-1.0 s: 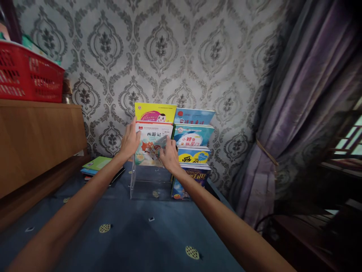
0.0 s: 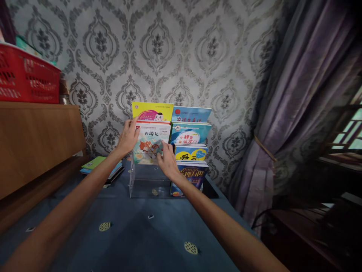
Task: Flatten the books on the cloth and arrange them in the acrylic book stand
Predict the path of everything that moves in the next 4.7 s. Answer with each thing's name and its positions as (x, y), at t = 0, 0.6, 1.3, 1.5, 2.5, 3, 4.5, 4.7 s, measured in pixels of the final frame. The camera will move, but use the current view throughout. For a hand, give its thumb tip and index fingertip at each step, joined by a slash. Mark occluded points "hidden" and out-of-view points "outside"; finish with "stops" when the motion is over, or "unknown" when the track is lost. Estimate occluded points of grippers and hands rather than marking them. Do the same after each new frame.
green book with guitar boy cover: (95, 162) (95, 162) (99, 167) (97, 171) (101, 256) (121, 247) (127, 236) (127, 236)
left hand: (138, 129)/(139, 117) (116, 174)/(114, 166) (106, 181)/(107, 173) (101, 182)/(104, 178) outside/(127, 263) (107, 237)/(113, 228) (102, 205)/(109, 203) (102, 211)/(109, 203)
right hand: (159, 153)/(159, 140) (138, 222)/(131, 206) (138, 223)/(131, 215) (138, 224)/(130, 218) (136, 225)/(130, 218) (135, 231)/(128, 226) (100, 235)/(94, 224) (102, 232)/(97, 221)

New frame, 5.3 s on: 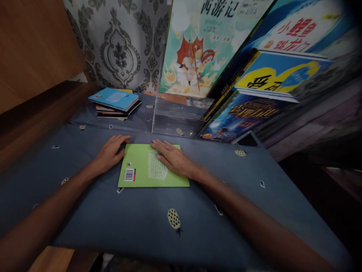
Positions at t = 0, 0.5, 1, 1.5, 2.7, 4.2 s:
green book with guitar boy cover: (154, 165) (154, 165) (154, 165) (154, 165) (153, 145) (157, 173)
left hand: (124, 148)/(132, 139) (136, 153)/(141, 147) (179, 176)/(184, 156) (182, 215)/(194, 187) (135, 134)/(132, 147) (170, 154)/(175, 148)
right hand: (157, 156)/(148, 146) (178, 149)/(168, 141) (180, 146)/(169, 140) (177, 153)/(166, 143) (188, 151)/(175, 148) (183, 151)/(175, 142)

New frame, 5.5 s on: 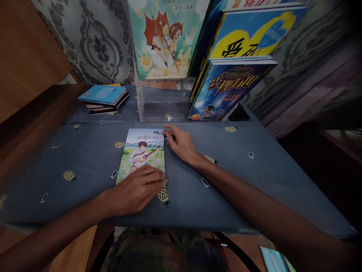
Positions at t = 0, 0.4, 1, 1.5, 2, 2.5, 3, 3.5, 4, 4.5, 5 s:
green book with guitar boy cover: (143, 155) (143, 155) (143, 155) (143, 155) (143, 155) (143, 155) (143, 155) (143, 155) (127, 152) stops
left hand: (161, 189)/(171, 186) (129, 141)/(135, 137) (117, 190)/(132, 184) (163, 195)/(174, 191) (152, 166)/(151, 147) (158, 150)/(153, 132) (141, 163)/(136, 145) (166, 176)/(158, 151) (145, 160)/(142, 149) (147, 157)/(146, 149) (144, 154)/(145, 154)
right hand: (167, 135)/(161, 127) (167, 135)/(160, 129) (166, 135)/(160, 131) (165, 135)/(160, 133) (165, 134)/(160, 133) (165, 134)/(160, 131) (166, 136)/(160, 129) (168, 136)/(160, 130) (165, 137)/(157, 135) (165, 141)/(157, 137) (168, 135)/(159, 132)

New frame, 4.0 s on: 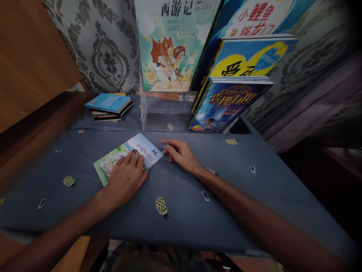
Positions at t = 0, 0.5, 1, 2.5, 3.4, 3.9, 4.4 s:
green book with guitar boy cover: (128, 160) (127, 159) (127, 159) (125, 154) stops
left hand: (145, 168)/(143, 157) (147, 166)/(147, 158) (145, 163)/(146, 163) (131, 185)/(135, 160) (134, 179)/(138, 164) (131, 172)/(137, 166) (133, 177)/(138, 168)
right hand: (166, 147)/(158, 144) (166, 151)/(158, 147) (169, 146)/(161, 141) (149, 141)/(147, 137) (150, 152)/(140, 148) (149, 165)/(136, 162) (153, 176)/(134, 177)

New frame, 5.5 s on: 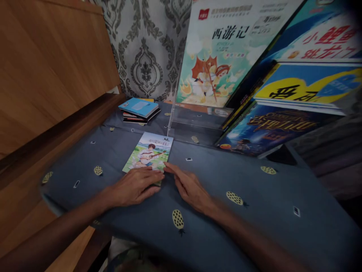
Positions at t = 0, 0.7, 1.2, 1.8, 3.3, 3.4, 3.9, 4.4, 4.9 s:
green book with guitar boy cover: (149, 155) (149, 155) (149, 155) (149, 158) (148, 160) (148, 158) (162, 148) (206, 83) (210, 81)
left hand: (158, 188)/(166, 179) (169, 147)/(175, 142) (148, 140)/(153, 134) (146, 140)/(152, 136) (144, 141)/(146, 143) (142, 139)/(147, 140) (141, 144)/(142, 142) (178, 84)/(183, 77) (184, 77)/(191, 72)
right hand: (176, 178)/(162, 161) (174, 182)/(158, 171) (171, 180)/(158, 171) (166, 154)/(165, 148) (167, 166)/(169, 148) (166, 162)/(171, 145) (181, 161)/(178, 160) (231, 100)/(223, 96) (227, 98)/(222, 91)

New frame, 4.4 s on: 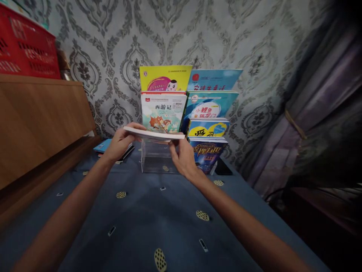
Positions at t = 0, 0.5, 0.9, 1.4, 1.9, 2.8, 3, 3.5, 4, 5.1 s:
small light blue book: (103, 146) (103, 146) (103, 146) (103, 146) (103, 146) (103, 146) (103, 146) (103, 146) (114, 147) (109, 170)
left hand: (140, 137)/(143, 133) (145, 131)/(149, 127) (143, 131)/(143, 132) (144, 131)/(143, 136) (144, 128)/(142, 134) (143, 129)/(142, 132) (142, 130)/(142, 135) (136, 134)/(139, 139) (125, 156)/(119, 148) (110, 185)/(114, 182)
right hand: (172, 143)/(169, 140) (174, 140)/(171, 135) (170, 139)/(172, 128) (170, 144)/(173, 130) (169, 146)/(174, 130) (171, 144)/(175, 128) (172, 143)/(177, 126) (172, 143)/(177, 126) (170, 160)/(172, 142) (165, 187)/(158, 178)

